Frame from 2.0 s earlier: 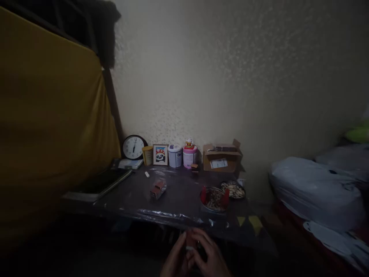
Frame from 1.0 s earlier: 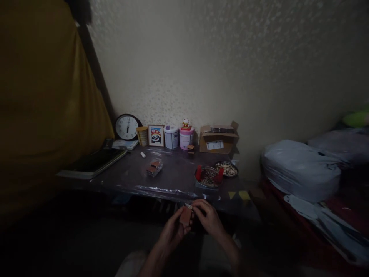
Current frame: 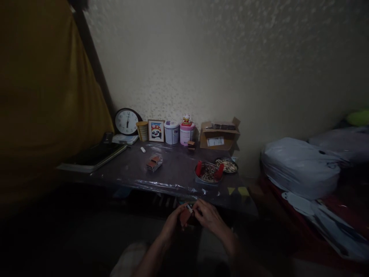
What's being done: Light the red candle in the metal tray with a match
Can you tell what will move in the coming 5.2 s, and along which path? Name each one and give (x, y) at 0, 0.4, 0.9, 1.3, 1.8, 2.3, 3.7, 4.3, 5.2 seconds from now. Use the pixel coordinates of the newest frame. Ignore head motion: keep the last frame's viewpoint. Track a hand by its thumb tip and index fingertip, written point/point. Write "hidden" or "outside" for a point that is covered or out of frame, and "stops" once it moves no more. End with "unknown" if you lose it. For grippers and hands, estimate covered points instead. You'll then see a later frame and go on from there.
right hand: (197, 210)/(194, 212) (195, 211)/(190, 213) (194, 204)/(193, 206) (193, 204)/(192, 209) (193, 204)/(191, 209) (192, 204)/(191, 208) (185, 217)/(185, 200) (186, 217)/(186, 199) (185, 216)/(185, 202)

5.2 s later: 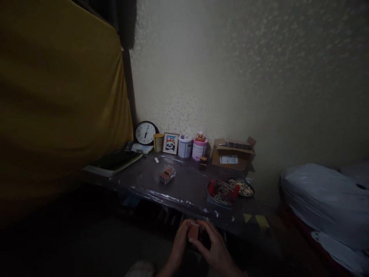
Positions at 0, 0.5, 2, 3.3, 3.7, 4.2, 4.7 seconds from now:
small brown matchbox: (194, 232) (194, 233) (199, 225) (200, 227) (203, 225) (206, 221) (207, 216)
left hand: (190, 223)/(196, 226) (191, 221)/(195, 228) (196, 225)/(197, 219) (201, 232)/(201, 224) (196, 225)/(198, 220) (200, 223)/(201, 219) (203, 219)/(204, 216)
right hand: (195, 240)/(196, 223) (196, 240)/(194, 226) (203, 231)/(202, 220) (205, 229)/(204, 219) (216, 219)/(212, 216) (219, 216)/(215, 214) (217, 218)/(213, 216)

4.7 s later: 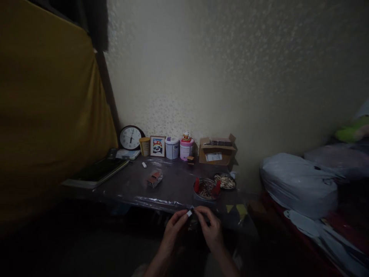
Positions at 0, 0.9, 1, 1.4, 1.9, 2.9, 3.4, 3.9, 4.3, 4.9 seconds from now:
small brown matchbox: (191, 212) (187, 222) (187, 223) (187, 223) (186, 220) (184, 220) (176, 222) (165, 227) stops
wooden match: (194, 209) (189, 218) (190, 219) (190, 221) (195, 215) (196, 219) (203, 208) (209, 199) (207, 198) (205, 195)
left hand: (186, 215)/(188, 213) (183, 225)/(183, 220) (182, 226)/(183, 221) (181, 227)/(183, 222) (181, 222)/(184, 219) (179, 222)/(183, 219) (171, 225)/(174, 221) (160, 229)/(165, 226) stops
right hand: (199, 213)/(196, 212) (195, 224)/(192, 222) (196, 225)/(192, 224) (196, 226)/(193, 225) (202, 225)/(197, 222) (202, 226)/(197, 224) (210, 210)/(208, 211) (214, 204)/(212, 205) (213, 200)/(211, 202) (210, 198)/(208, 199)

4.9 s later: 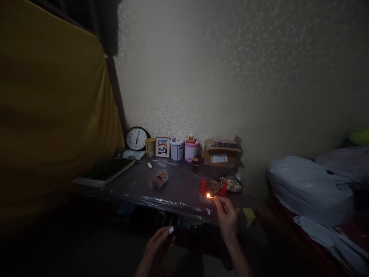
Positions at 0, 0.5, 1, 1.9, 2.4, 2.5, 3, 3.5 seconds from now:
wooden match: (212, 197) (211, 195) (212, 188) (207, 180) stops
right hand: (217, 200)/(215, 201) (216, 197)/(216, 198) (215, 191)/(216, 192) (211, 180)/(211, 182) stops

